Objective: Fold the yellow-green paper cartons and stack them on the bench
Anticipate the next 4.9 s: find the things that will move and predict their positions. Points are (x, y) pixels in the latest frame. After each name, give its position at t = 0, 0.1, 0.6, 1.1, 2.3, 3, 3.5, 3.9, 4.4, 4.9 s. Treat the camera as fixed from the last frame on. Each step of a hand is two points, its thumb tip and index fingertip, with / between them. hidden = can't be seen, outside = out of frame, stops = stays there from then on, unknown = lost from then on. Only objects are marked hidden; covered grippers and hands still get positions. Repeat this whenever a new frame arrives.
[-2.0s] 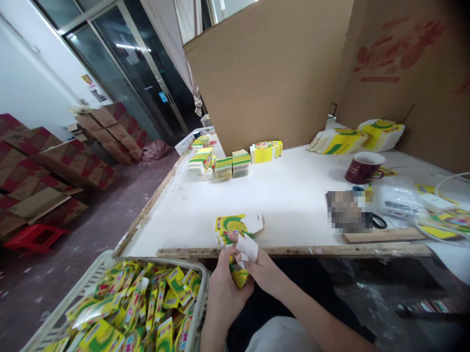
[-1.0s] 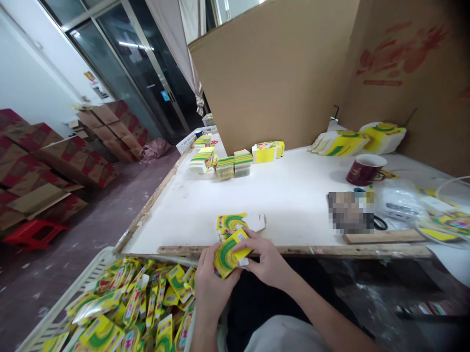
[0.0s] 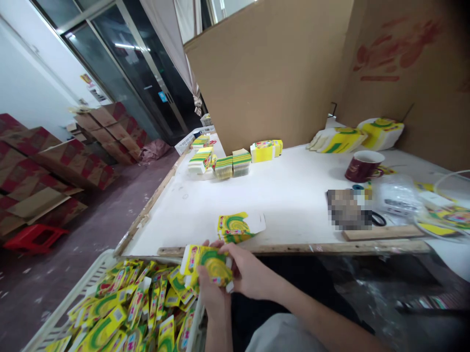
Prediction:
yellow-green paper carton: (208, 265) (200, 273) (219, 255) (230, 255) (233, 255) (108, 297) (154, 314) stops
yellow-green paper carton: (239, 223) (239, 223) (239, 223) (239, 223) (239, 223) (239, 223) (231, 221) (207, 274) (221, 253) (232, 254)
left hand: (198, 262)/(206, 245) (186, 271)/(204, 255) (210, 253)/(210, 249) (243, 272)/(217, 237) (235, 264)/(227, 245) (115, 299)/(149, 263) (200, 249)/(203, 244) (187, 269)/(204, 260) (217, 253)/(213, 248) (243, 267)/(227, 242)
right hand: (229, 282)/(219, 255) (220, 308)/(214, 268) (239, 256)/(234, 256) (240, 264)/(231, 272) (251, 259)/(231, 245) (247, 237)/(238, 222) (252, 233)/(240, 217) (219, 313)/(215, 269) (242, 252)/(231, 249) (244, 254)/(240, 231)

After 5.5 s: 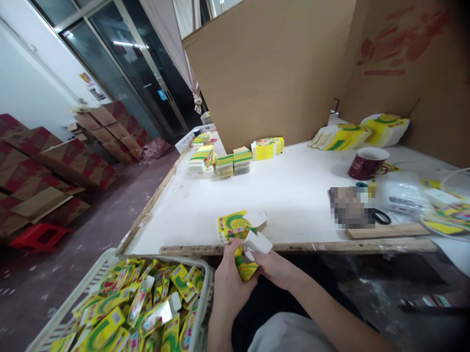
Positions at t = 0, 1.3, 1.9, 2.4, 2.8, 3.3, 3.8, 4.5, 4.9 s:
yellow-green paper carton: (248, 258) (241, 255) (233, 253) (94, 340) (96, 336) stops
yellow-green paper carton: (240, 221) (240, 221) (240, 221) (240, 221) (230, 223) (211, 260) (205, 272) (209, 267) (223, 253)
left hand: (253, 270)/(243, 242) (246, 263)/(235, 245) (240, 260)/(227, 243) (118, 313)/(150, 270) (185, 255)/(196, 249) (203, 256)/(208, 242) (177, 279)/(206, 258) (206, 254)/(204, 257) (219, 252)/(217, 240)
right hand: (244, 251)/(234, 241) (258, 256)/(239, 256) (248, 256)/(229, 236) (253, 234)/(246, 224) (251, 228)/(240, 221) (235, 271)/(225, 245) (230, 290)/(219, 270) (230, 276)/(223, 276) (239, 253)/(238, 255)

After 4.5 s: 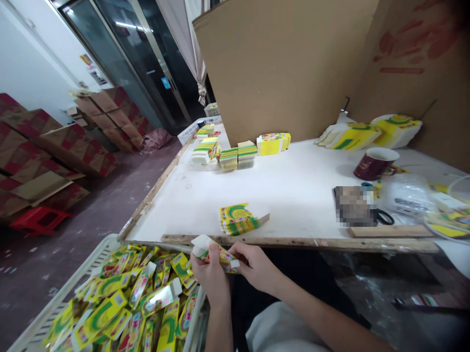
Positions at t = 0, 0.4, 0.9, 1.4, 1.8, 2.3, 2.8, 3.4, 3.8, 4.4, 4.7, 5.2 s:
yellow-green paper carton: (217, 254) (233, 241) (238, 236) (233, 238) (228, 239) (236, 246) (239, 241) stops
left hand: (211, 243)/(208, 245) (224, 241)/(221, 230) (233, 244)/(233, 230) (229, 242)/(229, 235) (216, 242)/(213, 237) (253, 260)/(230, 228) (256, 253)/(232, 231) stops
right hand: (233, 265)/(227, 264) (243, 243)/(242, 245) (247, 237)/(247, 238) (245, 243)/(245, 247) (249, 240)/(238, 238) (254, 245)/(238, 252) (254, 234)/(260, 205) (249, 239)/(239, 234) (249, 238)/(248, 244) (248, 237)/(237, 228) (248, 239)/(239, 231) (248, 243)/(242, 236)

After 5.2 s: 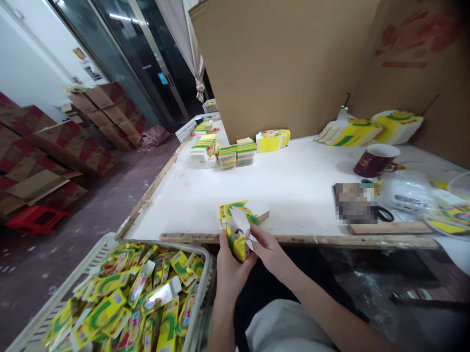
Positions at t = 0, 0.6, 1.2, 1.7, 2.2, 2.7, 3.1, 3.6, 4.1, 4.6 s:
yellow-green paper carton: (239, 239) (239, 238) (239, 239) (249, 241) (255, 247) (236, 253) (239, 244) (241, 248) (239, 247) (152, 265)
left hand: (254, 250)/(234, 230) (255, 250)/(237, 230) (254, 250)/(233, 229) (263, 257)/(238, 223) (265, 261)/(246, 227) (253, 257)/(239, 236) (246, 249)/(233, 231) (247, 258)/(240, 235) (244, 256)/(236, 232) (151, 268)/(170, 246)
right hand: (247, 241)/(241, 234) (244, 241)/(239, 229) (246, 239)/(239, 232) (253, 227)/(243, 216) (251, 230)/(240, 220) (244, 260)/(228, 238) (251, 246)/(235, 226) (257, 253)/(240, 246) (253, 254)/(235, 234) (251, 224)/(244, 210)

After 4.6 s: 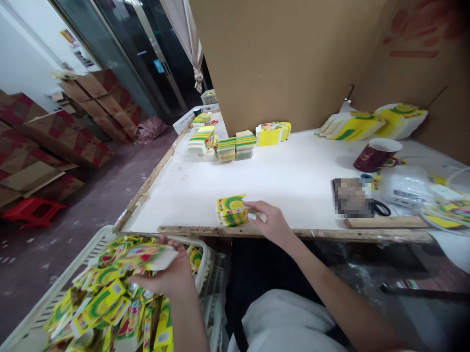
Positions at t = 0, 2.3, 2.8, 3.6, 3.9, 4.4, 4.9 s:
yellow-green paper carton: (234, 203) (210, 244) (220, 239) (230, 228) (244, 240) (255, 228) (270, 235)
left hand: (149, 261)/(167, 239) (186, 249)/(212, 233) (211, 231)/(214, 229) (223, 239)/(201, 221) (259, 264)/(247, 228) (265, 241)/(246, 217) (268, 250)/(256, 216)
right hand: (249, 218)/(242, 204) (224, 262)/(225, 248) (231, 252)/(229, 248) (262, 222)/(246, 220) (256, 232)/(244, 241) (260, 229)/(251, 210) (262, 236)/(251, 209)

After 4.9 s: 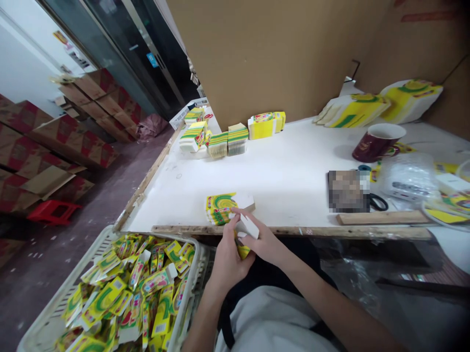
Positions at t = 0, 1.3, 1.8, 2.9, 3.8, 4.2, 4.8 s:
yellow-green paper carton: (245, 238) (226, 253) (212, 257) hidden hidden hidden hidden
yellow-green paper carton: (228, 202) (228, 202) (228, 202) (218, 207) (223, 246) (220, 246) (228, 247)
left hand: (249, 250)/(238, 217) (227, 271)/(228, 241) (208, 268)/(207, 241) (220, 245)/(220, 222) (230, 265)/(228, 248) (224, 264)/(220, 251) (231, 264)/(219, 231)
right hand: (241, 238)/(232, 210) (236, 266)/(219, 269) (225, 264)/(214, 229) (238, 220)/(223, 208) (220, 258)/(225, 262) (228, 256)/(217, 258) (228, 237)/(215, 239)

